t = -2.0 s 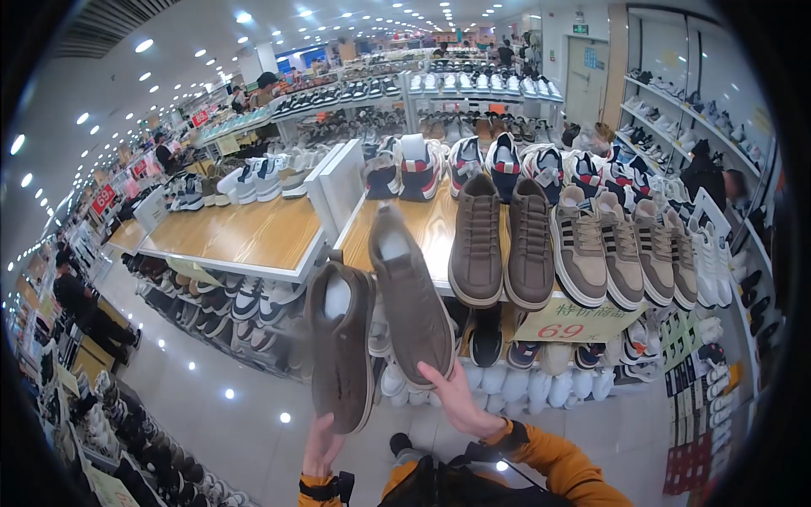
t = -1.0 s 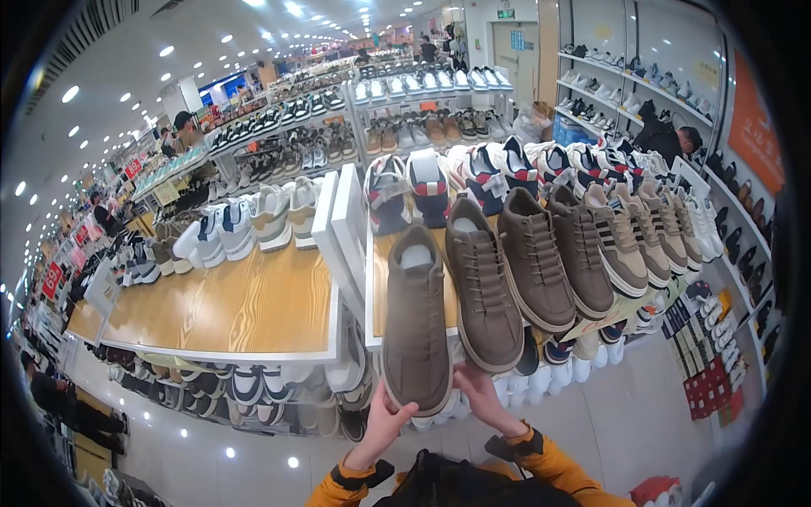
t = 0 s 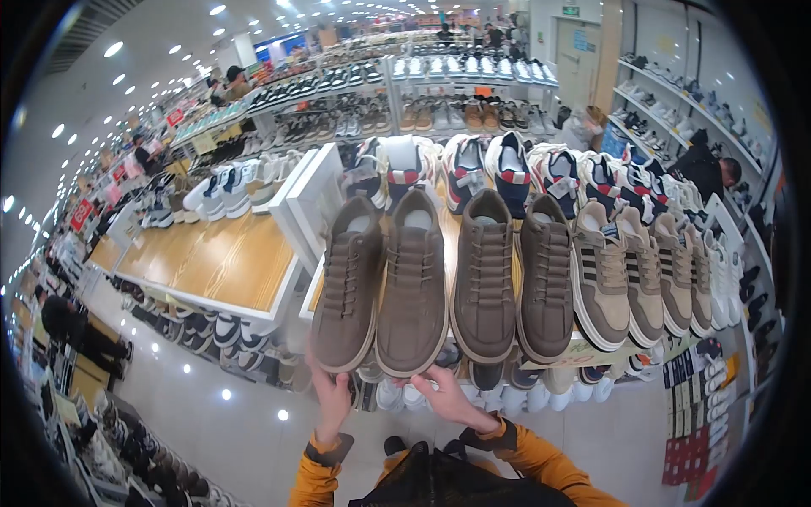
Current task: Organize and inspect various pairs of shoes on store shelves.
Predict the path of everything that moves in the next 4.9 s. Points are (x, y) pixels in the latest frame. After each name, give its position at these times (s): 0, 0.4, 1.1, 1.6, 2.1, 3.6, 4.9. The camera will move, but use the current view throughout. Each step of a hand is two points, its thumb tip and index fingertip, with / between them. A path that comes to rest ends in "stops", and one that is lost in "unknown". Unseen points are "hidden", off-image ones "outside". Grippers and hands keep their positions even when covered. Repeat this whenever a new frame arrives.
white and gray sneaker with dark side stripe: (306, 330) (306, 330) (306, 330) (306, 330) (306, 330) (275, 399) (253, 276)
left hand: (344, 371)/(308, 334) (343, 365)/(309, 339) (336, 414)/(327, 388) (248, 463)/(246, 446) (233, 432)/(237, 419) (234, 428)/(246, 400) (228, 341)/(214, 294)
right hand: (411, 381)/(403, 375) (420, 385)/(412, 380) (422, 425)/(424, 421) (280, 431)/(284, 425) (288, 393)/(299, 392) (272, 442)/(292, 430) (243, 335)/(257, 324)

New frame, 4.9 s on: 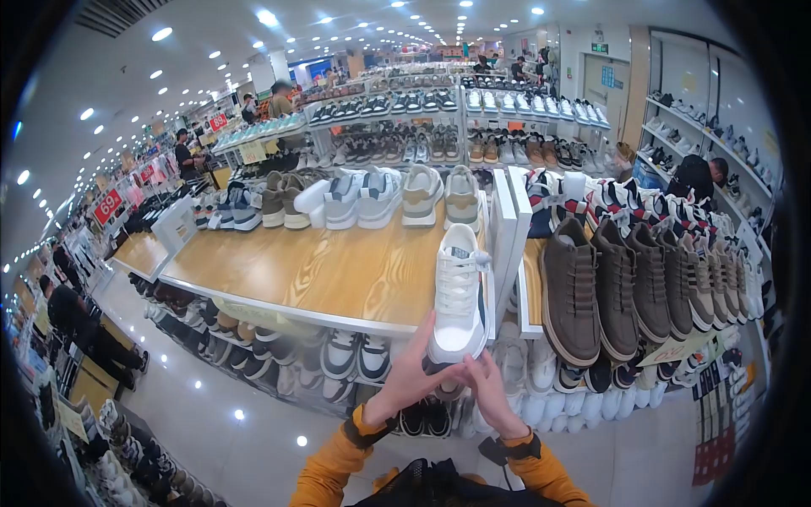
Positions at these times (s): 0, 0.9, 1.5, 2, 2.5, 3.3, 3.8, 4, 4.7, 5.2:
white and gray sneaker with tongue label: hidden (407, 365) (408, 369) (419, 376) (451, 459) (383, 363) (397, 287) (403, 275) stops
left hand: (458, 367)/(430, 313) (392, 376)/(382, 355) (393, 372)/(390, 351) (400, 409)/(386, 361) unknown
right hand: (467, 358)/(465, 346) (433, 375)/(432, 375) (413, 354)/(417, 352) (413, 392)/(426, 382) (446, 505)/(457, 490) (384, 423)/(400, 397) (395, 353)/(391, 347) (401, 341)/(392, 337) (454, 344)/(426, 352) (450, 395)/(436, 403)

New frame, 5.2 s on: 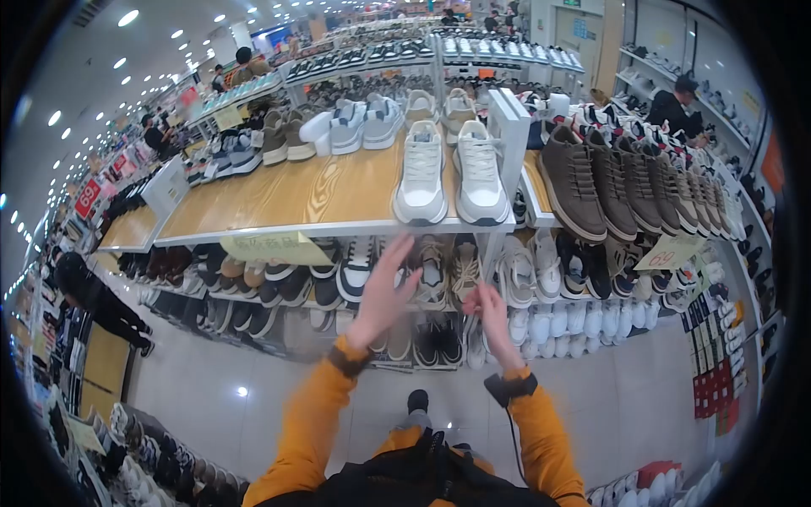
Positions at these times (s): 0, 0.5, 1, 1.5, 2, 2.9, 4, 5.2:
black and white sneaker: (390, 264) (390, 264) (382, 271) (385, 264) (444, 338) (364, 275) (362, 179) (371, 178)
left hand: (418, 274)/(409, 243) (385, 306)/(386, 307) (395, 292)/(398, 299) (396, 279)/(396, 283) (428, 389)/(422, 377) (356, 350)/(352, 332) (356, 236)/(332, 205) (388, 335)/(364, 317)
right hand: (483, 283)/(470, 296) (409, 311)/(407, 315) (403, 280)/(400, 285) (406, 268)/(414, 269) (456, 358)/(457, 353) (392, 326)/(395, 299) (371, 248)/(376, 252) (446, 383)/(445, 383)

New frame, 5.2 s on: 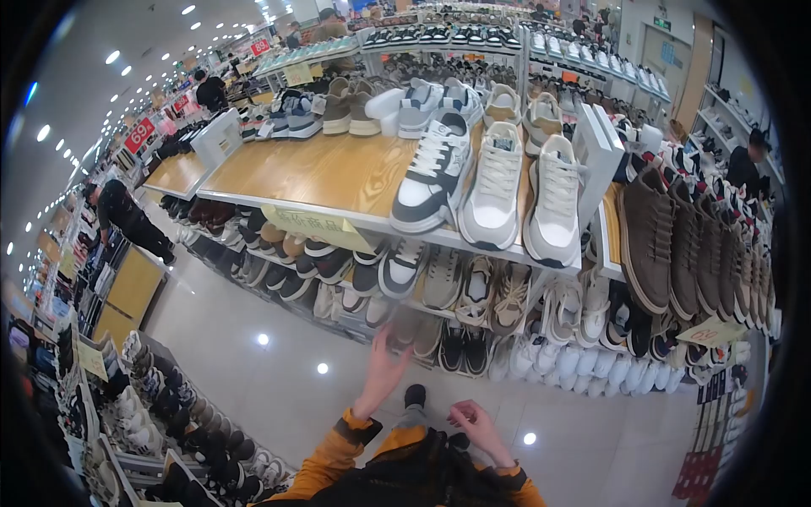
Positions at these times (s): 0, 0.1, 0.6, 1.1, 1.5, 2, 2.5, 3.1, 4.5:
black and white sneaker: (402, 267) (402, 267) (394, 280) (396, 285) (408, 281) (442, 348) (396, 370) (338, 218) (378, 165)
left hand: (412, 348)/(393, 323) (404, 343)/(383, 318) (392, 289)/(373, 261) (400, 292)/(398, 275) (398, 300)/(394, 260) (417, 404)/(416, 348) (389, 443)/(361, 395) (317, 292)/(296, 239) (345, 269)/(335, 246)
right hand: (458, 409)/(456, 407) (448, 404)/(447, 402) (409, 309)/(424, 303) (397, 271)/(415, 273) (400, 293)/(433, 283) (418, 388)/(448, 369) (383, 427)/(420, 392) (323, 280)/(357, 248) (383, 289)/(386, 277)

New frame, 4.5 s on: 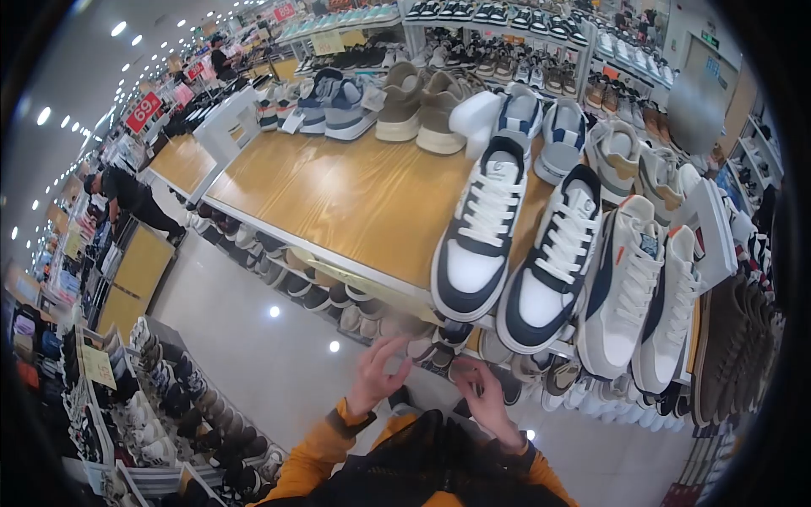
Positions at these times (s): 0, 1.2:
left hand: (417, 359)/(408, 335) (404, 341)/(409, 305)
right hand: (460, 381)/(463, 363) (431, 308)/(432, 302)

